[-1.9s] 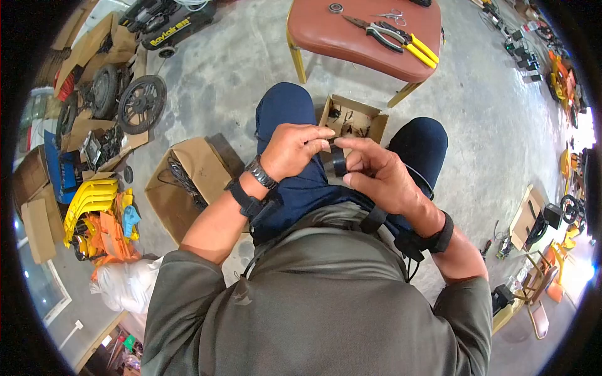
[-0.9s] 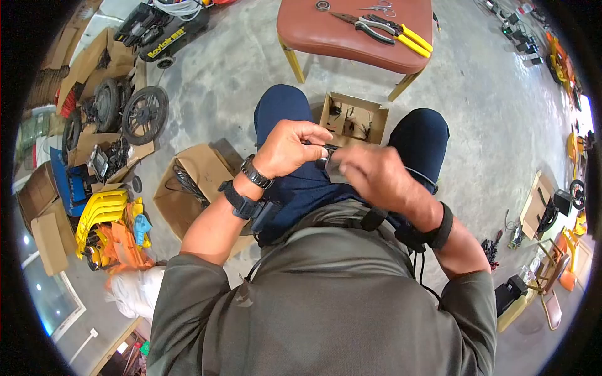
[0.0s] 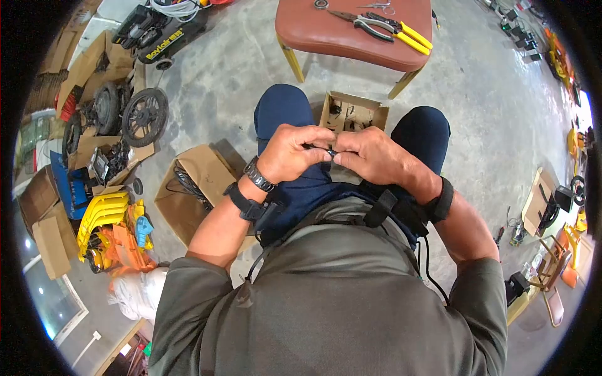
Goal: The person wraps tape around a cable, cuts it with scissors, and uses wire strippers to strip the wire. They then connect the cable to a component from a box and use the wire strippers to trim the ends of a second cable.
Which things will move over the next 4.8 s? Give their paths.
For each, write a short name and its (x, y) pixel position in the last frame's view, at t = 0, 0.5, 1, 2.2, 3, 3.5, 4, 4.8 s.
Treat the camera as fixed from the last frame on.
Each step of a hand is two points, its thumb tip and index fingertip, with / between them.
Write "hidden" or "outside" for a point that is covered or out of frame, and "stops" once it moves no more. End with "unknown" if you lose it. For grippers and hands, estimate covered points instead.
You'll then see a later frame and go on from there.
black cable with connectors: (331, 151) (335, 157) (334, 150) (325, 146) (330, 141) (329, 140) (317, 130) (334, 136)
black electrical tape roll: hidden hidden (329, 165) (320, 127) (324, 117) (320, 113) (324, 130) (323, 160)
left hand: (324, 156)/(331, 139) (328, 161)/(337, 138) (325, 158)/(336, 130) (325, 151)/(321, 134) (321, 151)/(315, 145) (324, 148)/(317, 143) (319, 137)/(322, 125) (326, 147)/(327, 138)
right hand: (339, 162)/(344, 157) (341, 168)/(345, 159) (347, 160)/(343, 150) (322, 137)/(318, 130) (326, 127)/(321, 108) (324, 124)/(317, 103) (331, 145)/(317, 112) (337, 186)/(328, 181)

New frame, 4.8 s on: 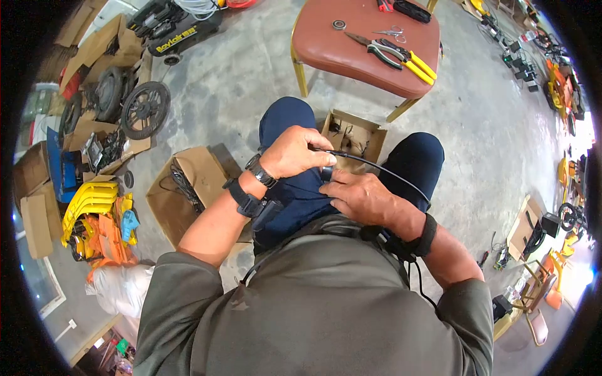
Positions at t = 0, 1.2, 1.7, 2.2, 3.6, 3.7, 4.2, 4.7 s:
black cable with connectors: (339, 153) (333, 158) (334, 157) (332, 156) (321, 149) (317, 148) (338, 151) (338, 156)
black electrical tape roll: (326, 174) hidden hidden (324, 138) (333, 139) (328, 152) (327, 173) (328, 174)
right hand: (337, 200)/(329, 195) (343, 161)/(347, 156) (343, 164)/(344, 163) (329, 144)/(322, 133) (339, 159)/(330, 124) (341, 169)/(329, 133) (339, 197)/(323, 174) (348, 193)/(340, 176)

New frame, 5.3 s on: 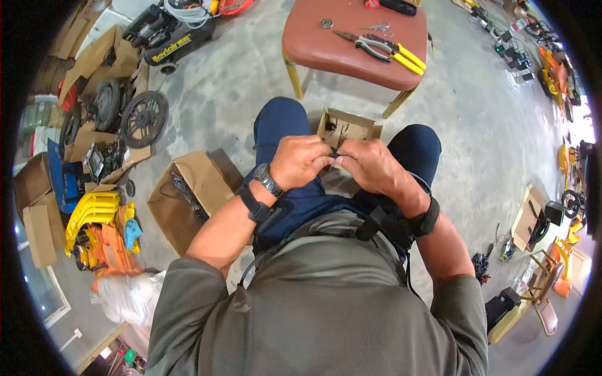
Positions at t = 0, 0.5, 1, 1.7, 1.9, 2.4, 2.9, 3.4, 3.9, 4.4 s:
black cable with connectors: (334, 155) (328, 150) (331, 152) (336, 123) (335, 126) (329, 132) (330, 130) (336, 125) stops
black electrical tape roll: hidden hidden hidden (323, 128) (319, 129) (329, 142) (329, 125) (335, 132) stops
left hand: (330, 159)/(327, 152) (331, 151)/(332, 148) (333, 157)/(332, 154) (312, 130)/(307, 123) (314, 131)/(310, 124) (324, 138)/(323, 129) (325, 135)/(323, 129) (332, 128)/(330, 123) (329, 128)/(329, 122) (329, 132)/(334, 119)
right hand: (339, 162)/(346, 158) (335, 154)/(335, 150) (338, 154)/(342, 153) (417, 141)/(417, 142) (416, 144)/(418, 145) (336, 139)/(336, 127) (337, 132)/(339, 130) (343, 128)/(349, 128) (343, 127)/(342, 124) (346, 129)/(342, 129)

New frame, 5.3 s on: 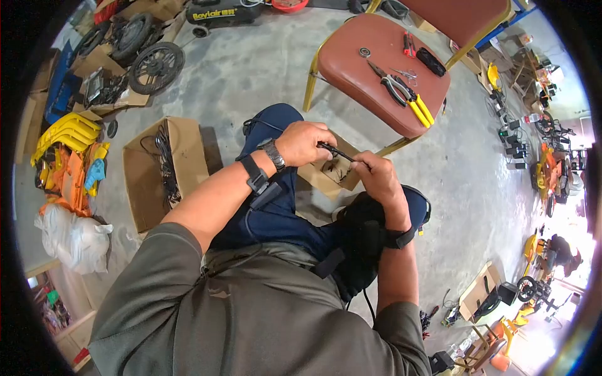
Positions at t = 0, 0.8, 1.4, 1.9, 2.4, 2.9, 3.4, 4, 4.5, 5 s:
black cable with connectors: (339, 152) (339, 159) (341, 150) (338, 149) (341, 139) (353, 151) (356, 161) (343, 161) (329, 162) (318, 159)
black electrical tape roll: (328, 154) (339, 153) (347, 152) (336, 150) (337, 139) (342, 150) hidden hidden (325, 162) (320, 162)
left hand: (329, 155)/(333, 146) (329, 161)/(336, 153) (305, 139)/(303, 133) (300, 133)/(296, 127) (301, 123)/(296, 118) (333, 150)/(338, 138) (339, 157)/(341, 150) (330, 161)/(335, 154) (321, 163)/(324, 156) (309, 160)/(309, 153)
right hand: (356, 165)/(355, 161) (344, 169)/(350, 168) (379, 175)/(381, 174) (379, 178)/(382, 178) (380, 165)/(384, 166) (384, 173)/(388, 175) (381, 175)/(384, 178) (352, 176)/(361, 167) (332, 171)/(336, 162) (324, 152)/(323, 139)

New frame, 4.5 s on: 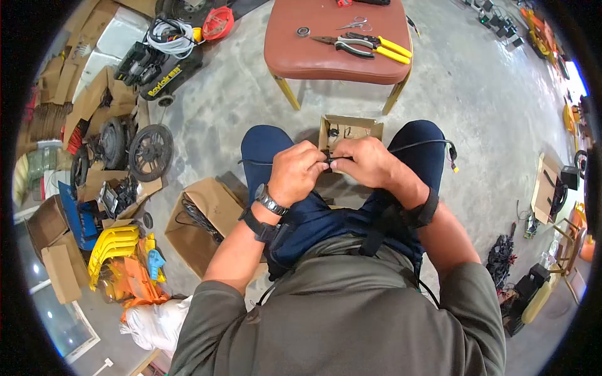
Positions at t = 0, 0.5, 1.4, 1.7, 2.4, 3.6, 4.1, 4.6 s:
black cable with connectors: (330, 160) (319, 163) (310, 162) (308, 152) (334, 152) (338, 161) (337, 145) (339, 144)
black electrical tape roll: (326, 162) (324, 163) (312, 145) (317, 156) (318, 168) (328, 169) (324, 159) (320, 161)
left hand: (324, 165)/(322, 158) (312, 168)/(308, 162) (312, 165)/(308, 164) (310, 158)/(312, 146) (311, 159)/(316, 154) (318, 161)/(318, 161) (318, 157)/(316, 152) (320, 155)/(315, 149)
right hand: (337, 166)/(338, 155) (321, 153)/(315, 139) (318, 157)/(309, 132) (329, 175)/(312, 137) (337, 194)/(320, 175) (316, 172)/(313, 165) (327, 190)/(327, 169) (377, 64)/(376, 54)

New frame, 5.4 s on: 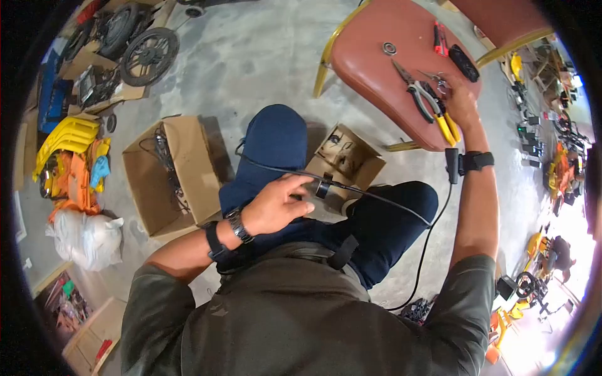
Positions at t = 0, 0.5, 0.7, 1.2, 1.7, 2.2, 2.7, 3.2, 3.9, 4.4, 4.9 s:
black cable with connectors: (335, 183) (338, 172) (343, 178) (347, 182) (348, 179) (344, 179) (346, 174) (360, 175) (352, 179) (352, 175) (351, 174)
black electrical tape roll: (324, 186) (327, 170) (327, 171) (328, 176) (328, 174) (327, 176) (330, 173) (347, 177) (335, 180) stops
small silver scissors: (436, 79) (442, 88) (439, 103) (440, 101) (439, 102) (437, 101) (444, 190) (363, 207) (355, 192) (350, 187) (351, 188)
yellow-handled wire strippers: (443, 119) (443, 119) (430, 146) (391, 173) stops
left hand: (309, 207)/(314, 181) (330, 181)/(330, 147) (330, 187)/(336, 161) (333, 187)/(337, 164) (333, 185)/(337, 162) (331, 188)/(336, 165) (333, 187)/(338, 165) (349, 189)/(351, 182) (340, 192)/(343, 174) stops
right hand: (446, 89)/(441, 75) (449, 98)/(444, 91) (448, 108)/(446, 100) (436, 112)/(445, 111) (440, 110)/(443, 110) (439, 110)/(444, 104) (434, 203)/(438, 185) (367, 233)/(366, 216) (357, 213)/(357, 187) (353, 206)/(353, 183) (356, 206)/(354, 185)

